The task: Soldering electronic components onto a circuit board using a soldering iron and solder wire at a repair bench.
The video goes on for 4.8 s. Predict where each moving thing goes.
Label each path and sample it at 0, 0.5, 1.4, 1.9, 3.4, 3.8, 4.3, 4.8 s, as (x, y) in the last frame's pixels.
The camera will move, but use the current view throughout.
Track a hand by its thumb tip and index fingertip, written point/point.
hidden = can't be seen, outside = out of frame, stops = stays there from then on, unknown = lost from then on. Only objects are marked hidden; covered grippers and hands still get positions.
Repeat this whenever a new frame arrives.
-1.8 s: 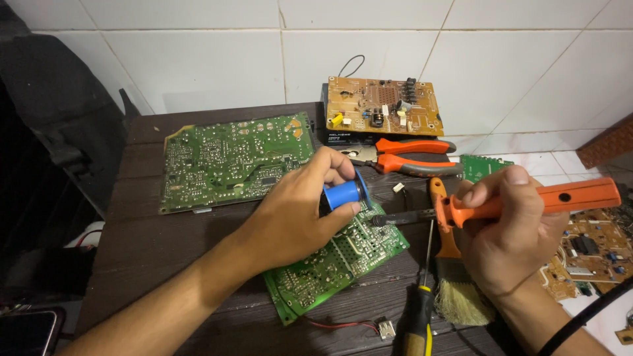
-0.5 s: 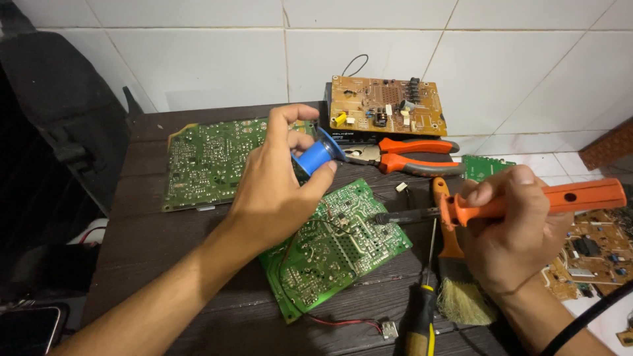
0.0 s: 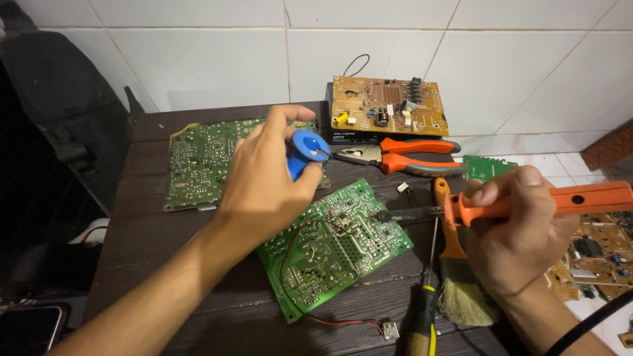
blue solder wire spool: (306, 152) (305, 151) (308, 152) (307, 154) (275, 132) stops
orange-handled soldering iron: (497, 208) (496, 208) (497, 209) (497, 209) (506, 197) (503, 199) (498, 197) (497, 209)
left hand: (315, 163)/(314, 126) (316, 157)/(312, 121) (318, 160)/(314, 124) (317, 162)/(314, 124) (290, 144)/(280, 103) (294, 147)/(274, 107) (288, 149)/(276, 99) (343, 186)/(341, 187)
right hand: (522, 172)/(498, 200) (520, 173)/(491, 202) (524, 172)/(494, 204) (521, 172)/(492, 204) (540, 181)/(488, 189) (533, 182)/(484, 186) (527, 179)/(475, 185) (537, 190)/(484, 202)

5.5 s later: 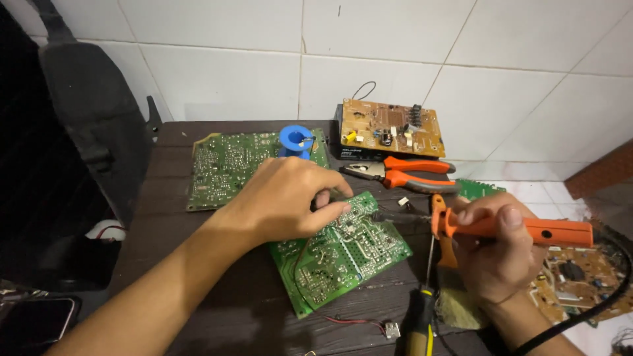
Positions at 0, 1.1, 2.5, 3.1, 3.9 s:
left hand: (344, 208)/(346, 199) (343, 232)/(336, 233) (359, 227)/(350, 217) (359, 225)/(351, 219) (307, 260)/(326, 271)
right hand: (508, 213)/(472, 221) (508, 208)/(470, 229) (502, 211)/(465, 231) (505, 212)/(467, 232) (501, 220)/(465, 241)

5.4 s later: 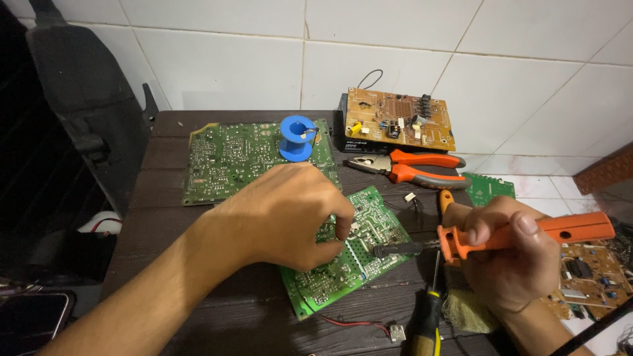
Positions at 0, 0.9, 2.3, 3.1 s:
orange-handled soldering iron: (492, 238) (491, 239) (492, 238) (494, 254)
right hand: (519, 220)/(479, 242) (518, 222)/(478, 242) (517, 220)/(478, 242) (498, 238)/(478, 261)

